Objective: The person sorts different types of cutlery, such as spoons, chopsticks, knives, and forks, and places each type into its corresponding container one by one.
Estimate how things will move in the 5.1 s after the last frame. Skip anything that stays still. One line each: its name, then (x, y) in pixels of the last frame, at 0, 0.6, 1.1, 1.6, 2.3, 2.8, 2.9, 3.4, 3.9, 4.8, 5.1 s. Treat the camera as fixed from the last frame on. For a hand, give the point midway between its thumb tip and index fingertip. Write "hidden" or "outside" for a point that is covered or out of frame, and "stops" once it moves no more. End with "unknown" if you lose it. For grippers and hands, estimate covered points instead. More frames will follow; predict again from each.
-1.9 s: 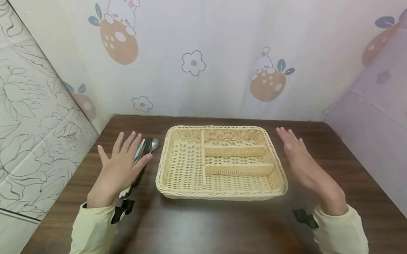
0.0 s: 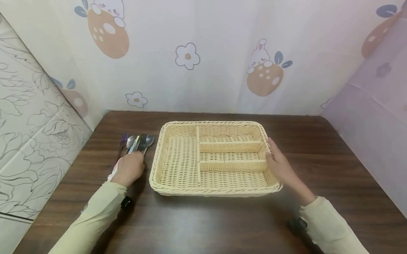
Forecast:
dark-handled metal spoon: (144, 152) (144, 150) (145, 140) (179, 139) (233, 165) (246, 176) (246, 176) (243, 176) (243, 177) (241, 181) (241, 181)
left hand: (144, 164) (142, 164) (144, 154) (173, 147) (220, 171) (234, 176) (236, 176) (236, 179) (234, 179) (145, 148) (122, 160)

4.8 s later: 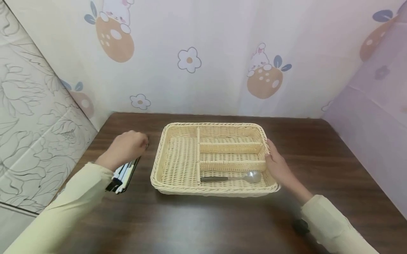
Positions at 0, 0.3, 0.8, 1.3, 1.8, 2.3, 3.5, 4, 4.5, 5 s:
spoon with white and pink handle: (127, 154) (127, 154) (124, 158) (123, 156) (127, 147) (166, 146) (236, 175) (239, 180) (237, 181) (236, 183)
left hand: (148, 148) (125, 159) (123, 163) (123, 163) (126, 156) (164, 155) (231, 179) (236, 181) (236, 183) (229, 182)

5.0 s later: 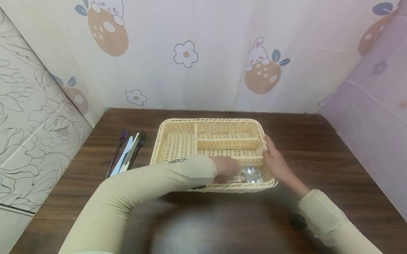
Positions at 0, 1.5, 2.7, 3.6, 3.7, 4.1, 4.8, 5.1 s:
purple metal fork: (116, 153) (116, 153) (115, 151) (130, 140) (134, 138) (149, 144) (171, 145) (172, 147)
left hand: (227, 179) (129, 139) (115, 155) (130, 142) (135, 142) (153, 139) (174, 143) (175, 144)

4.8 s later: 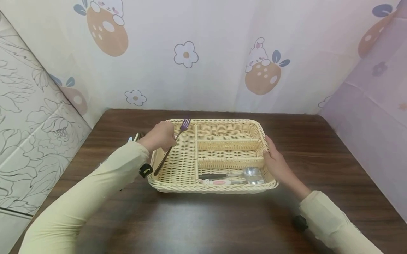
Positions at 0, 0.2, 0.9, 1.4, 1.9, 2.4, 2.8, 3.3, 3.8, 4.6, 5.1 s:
purple metal fork: (172, 146) (172, 148) (175, 152) (175, 154) (175, 155) (178, 155) stops
black metal fork: (141, 135) (141, 135) (141, 135) (141, 135) (141, 135) (141, 135) (141, 135) (141, 135) (131, 161) (132, 161) (136, 159)
left hand: (174, 144) (175, 145) (181, 149) (181, 150) (182, 152) (186, 150) (158, 136) (137, 155) (138, 155) (137, 157) (141, 156)

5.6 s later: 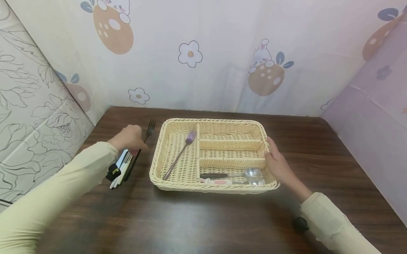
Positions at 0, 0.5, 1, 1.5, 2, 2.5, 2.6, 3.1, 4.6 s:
black metal fork: (141, 149) (151, 144) (170, 145) (177, 146) (176, 150) (178, 153) stops
left hand: (146, 149) (157, 142) (176, 142) (183, 144) (183, 148) (185, 151) stops

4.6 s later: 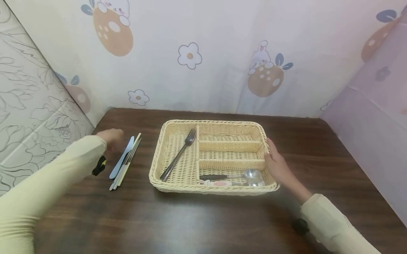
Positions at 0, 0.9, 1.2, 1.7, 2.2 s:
light blue knife: (122, 157) (120, 156) (120, 154) (123, 135) (153, 120)

